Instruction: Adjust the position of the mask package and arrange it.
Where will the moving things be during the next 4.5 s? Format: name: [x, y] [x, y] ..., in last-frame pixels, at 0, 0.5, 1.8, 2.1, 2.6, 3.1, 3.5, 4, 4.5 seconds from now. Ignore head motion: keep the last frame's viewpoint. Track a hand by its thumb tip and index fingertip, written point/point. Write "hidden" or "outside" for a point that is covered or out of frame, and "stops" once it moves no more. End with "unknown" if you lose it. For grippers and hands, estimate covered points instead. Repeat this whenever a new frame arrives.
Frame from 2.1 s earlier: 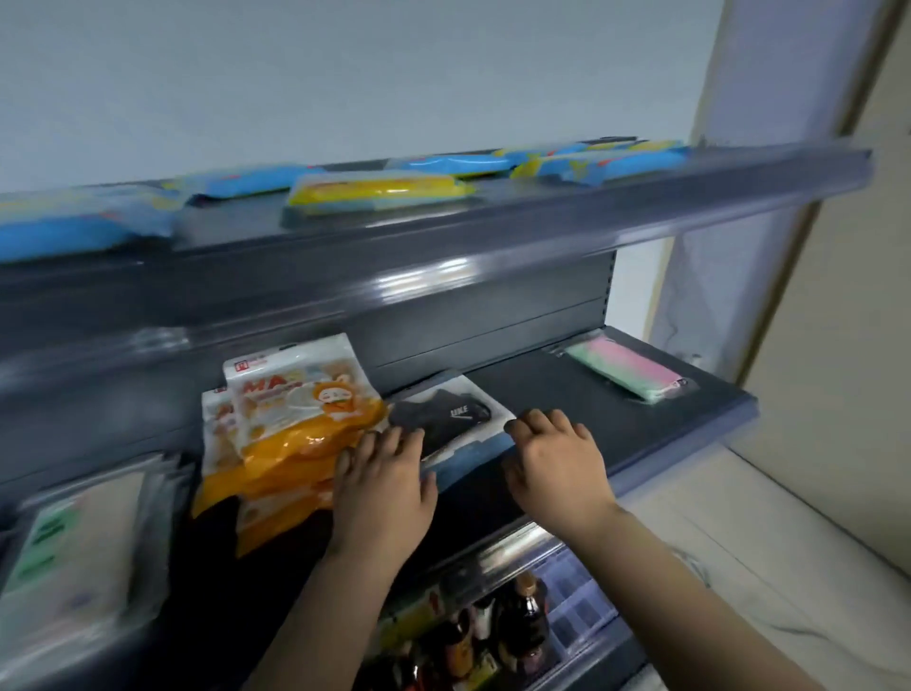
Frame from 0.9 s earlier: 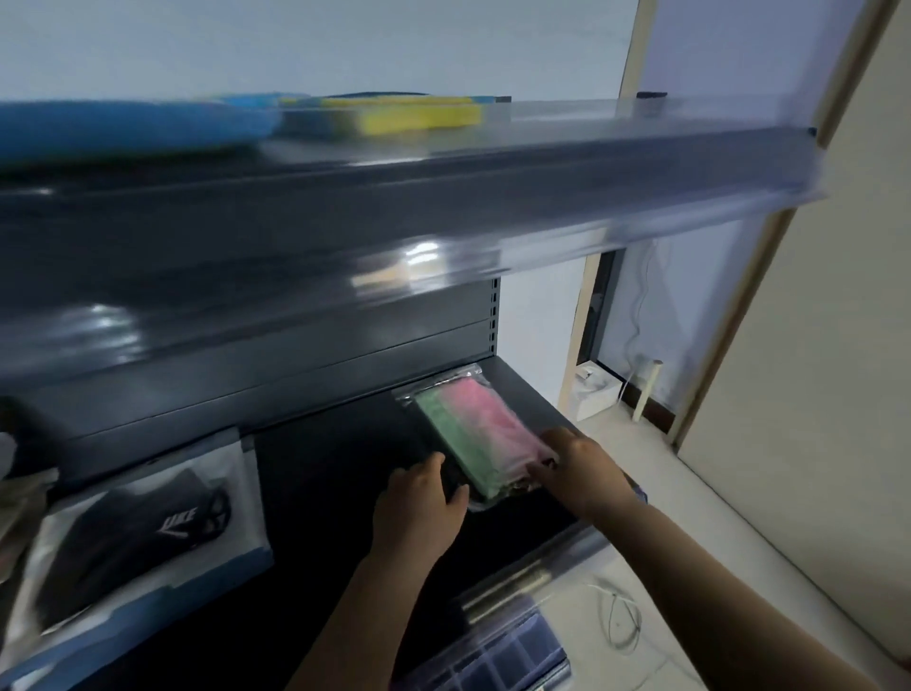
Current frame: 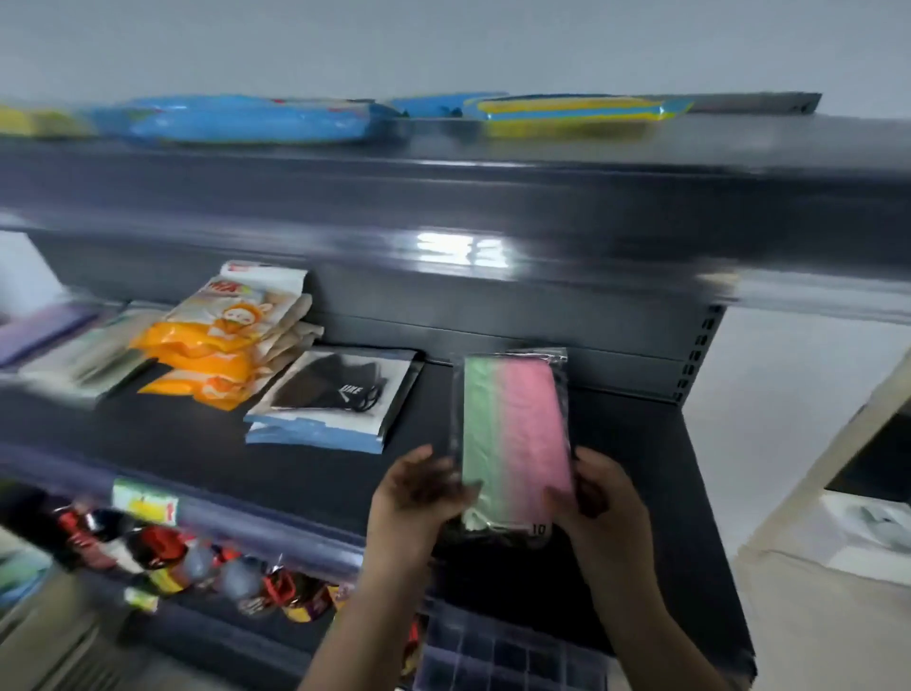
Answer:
pink and green mask pack: [512, 445] [239, 499] outside outside [3, 324] [29, 338] [41, 340] [41, 344] outside
stack of purple mask packs: [46, 331] [46, 331] [46, 331] [46, 331] [46, 331] [46, 331] [46, 331] [15, 350] outside
left hand: [472, 505]/[445, 455] [185, 613]/[145, 561] outside outside outside outside outside outside outside
right hand: [538, 498]/[560, 460] [262, 569]/[279, 516] outside outside outside outside/[33, 328] outside/[49, 341] outside/[28, 352] outside

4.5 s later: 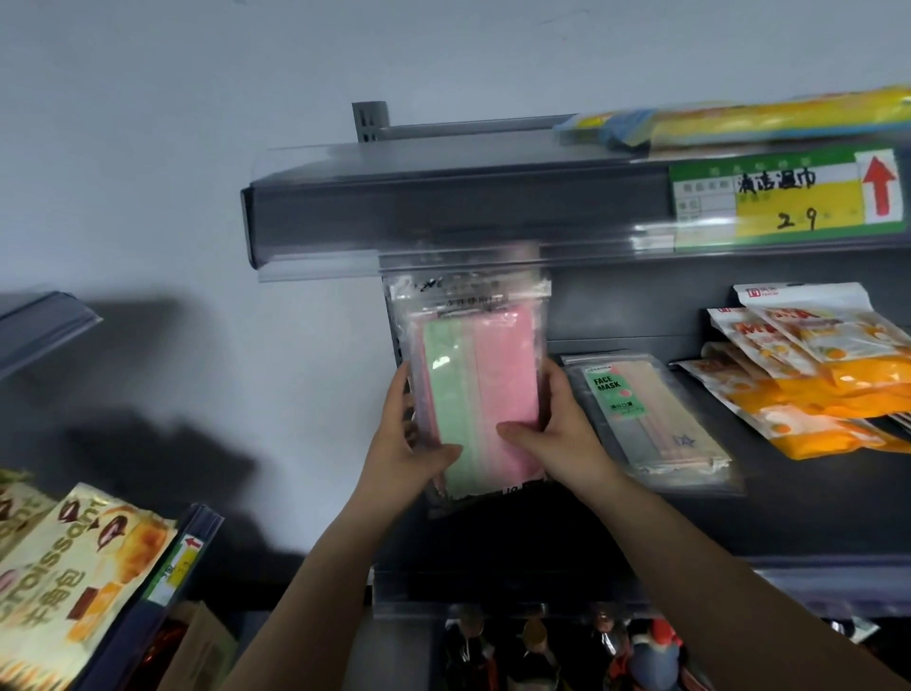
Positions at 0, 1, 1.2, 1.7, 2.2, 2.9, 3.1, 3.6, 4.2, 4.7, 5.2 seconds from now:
pink and green mask pack: [481, 399] [491, 419] [484, 411] [478, 421] [469, 418] [435, 425] stops
stack of purple mask packs: [470, 399] [482, 408] [475, 401] [474, 434] [467, 438] [436, 450] stops
stack of beige face mask packs: [652, 419] [652, 419] [652, 419] [652, 419] [652, 419] [643, 424] [645, 429] [653, 392] [650, 389] [677, 389] [649, 401]
left hand: [457, 449]/[416, 362] [477, 463]/[419, 383] [465, 458]/[426, 395] [460, 426]/[434, 445] [542, 402]/[517, 379] [646, 424]/[603, 418] [659, 446]/[610, 429] [683, 448]/[604, 371] [682, 456]/[610, 381] [704, 366]/[617, 289] [665, 481]/[595, 413]
right hand: [500, 432]/[522, 362] [494, 471]/[540, 378] [493, 467]/[524, 394] [485, 420]/[525, 421] [567, 397]/[583, 373] [682, 422]/[688, 415] [675, 440]/[681, 420] [686, 450]/[711, 362] [676, 466]/[708, 381] [699, 398]/[784, 299] [687, 480]/[734, 391]

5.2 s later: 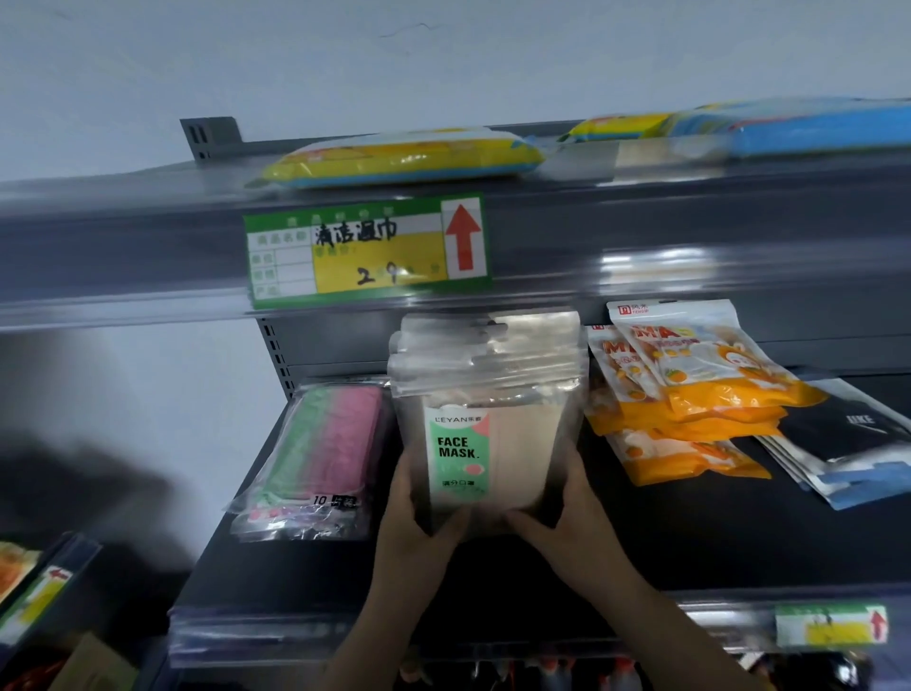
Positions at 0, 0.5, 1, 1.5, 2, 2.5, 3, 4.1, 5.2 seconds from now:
stack of beige face mask packs: [487, 427] [482, 409] [477, 448] [450, 445] stops
stack of black mask packs: [845, 437] [845, 437] [845, 437] [845, 437] [845, 437] [831, 431] [805, 431] outside outside
left hand: [471, 517]/[423, 442] [473, 446]/[454, 431] [470, 475]/[434, 451] [583, 469]/[565, 437] [862, 508]/[817, 454] [876, 485]/[839, 456] [859, 445]/[837, 407] outside outside
right hand: [503, 514]/[546, 421] [510, 439]/[532, 417] [494, 480]/[528, 444] [640, 460]/[638, 435] [894, 499]/[889, 454] outside [884, 424]/[883, 421] outside outside

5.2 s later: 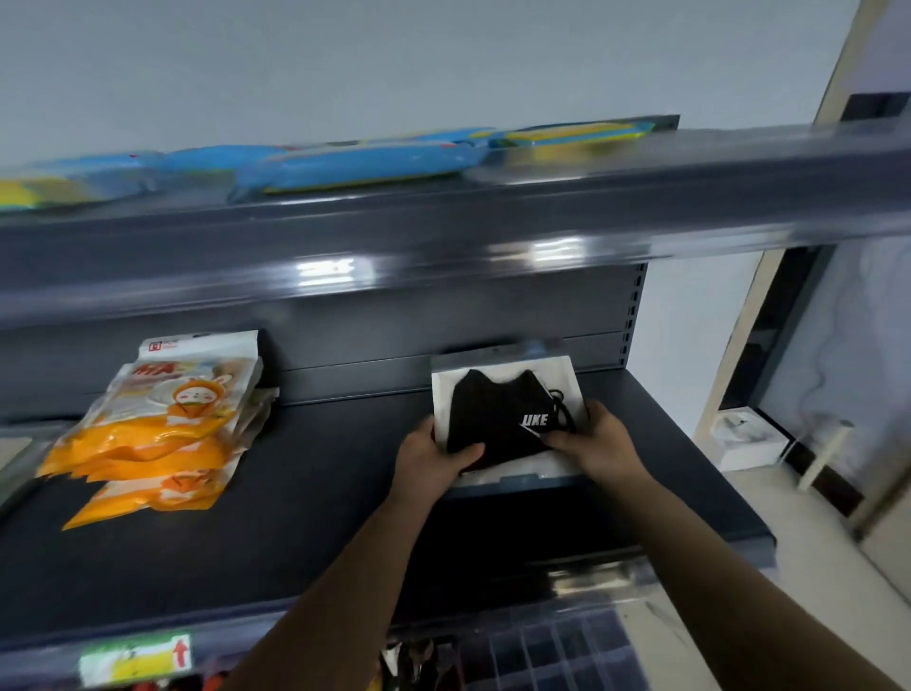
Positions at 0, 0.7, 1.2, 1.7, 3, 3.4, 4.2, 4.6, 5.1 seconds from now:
stack of black mask packs: [508, 419] [551, 424] stops
stack of orange and white mask packs: [164, 420] [164, 420] [164, 420] [171, 418] [198, 428] [187, 426] [171, 463] [154, 479] [154, 484]
left hand: [482, 451]/[457, 429] [473, 442]/[448, 404] [164, 482]/[140, 451] [35, 429]/[42, 419] [120, 423]/[137, 434] [91, 448]/[89, 387] [65, 544]/[85, 441] outside/[31, 406] outside/[60, 411]
right hand: [541, 439]/[563, 421] [510, 449]/[517, 413] [269, 464]/[283, 424] [181, 406]/[221, 390] [171, 407]/[191, 422] [153, 437]/[214, 387] [114, 539]/[186, 410] [127, 541]/[180, 393] [116, 534]/[203, 398]

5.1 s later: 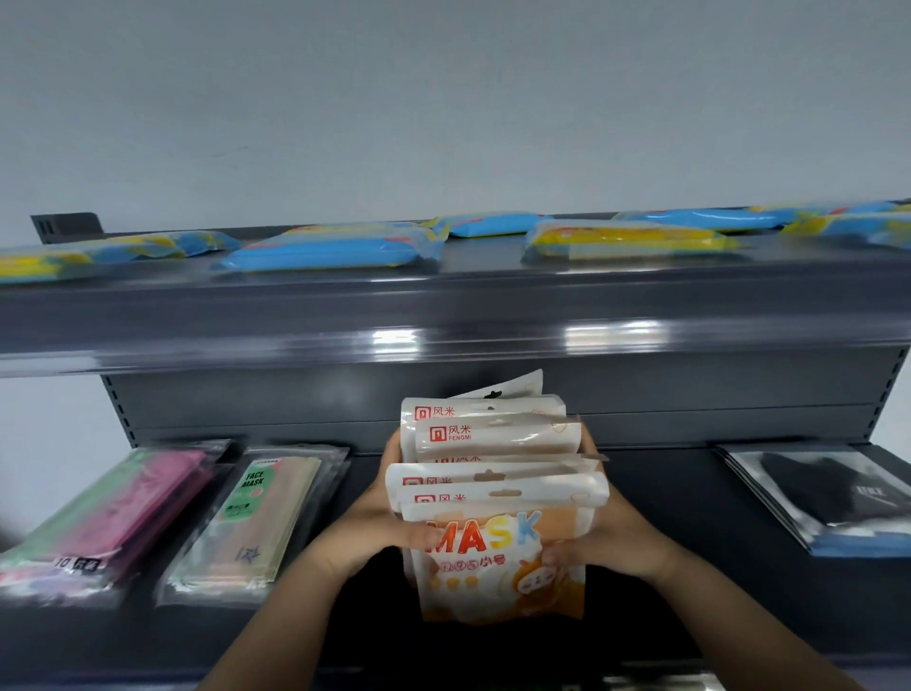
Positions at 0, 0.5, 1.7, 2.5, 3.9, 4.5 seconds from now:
left hand: [454, 548]/[438, 434] [439, 534]/[439, 434] [415, 490]/[455, 466] [431, 470]/[437, 448] [463, 470]/[460, 443] [464, 454]/[463, 444]
right hand: [542, 562]/[550, 434] [545, 568]/[530, 481] [526, 537]/[523, 448] [513, 523]/[536, 403] [533, 524]/[542, 457] [549, 537]/[566, 457]

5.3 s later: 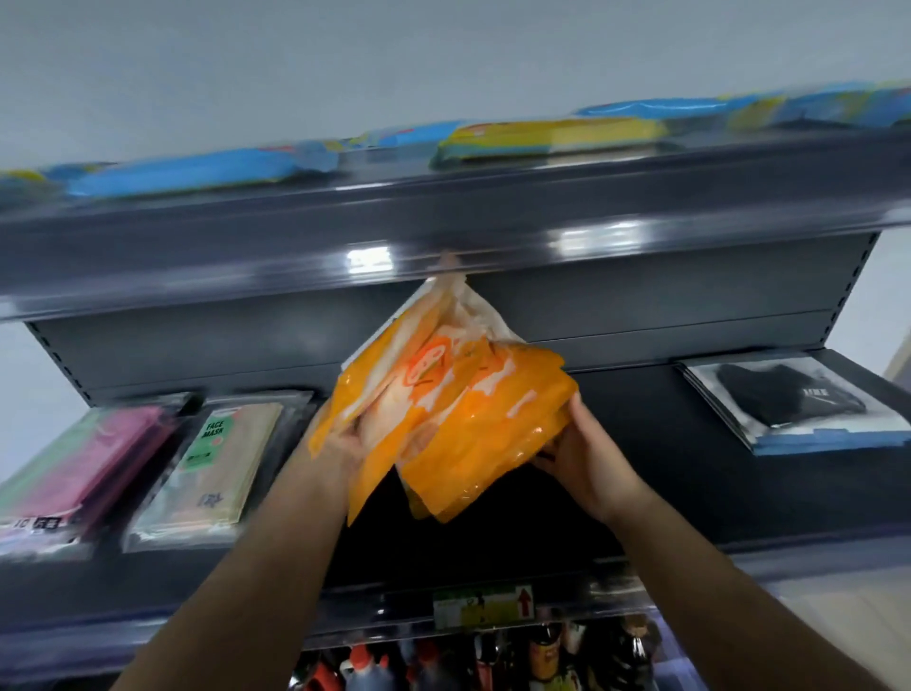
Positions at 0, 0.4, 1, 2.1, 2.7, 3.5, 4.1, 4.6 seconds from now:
stack of orange and white mask packs: [498, 418] [514, 405] [508, 405] [527, 409] [506, 416] [486, 400] [488, 402] [507, 403]
stack of orange and white mask packs: hidden hidden [591, 480] [639, 421] [656, 416] [656, 416] [656, 416] [645, 417]

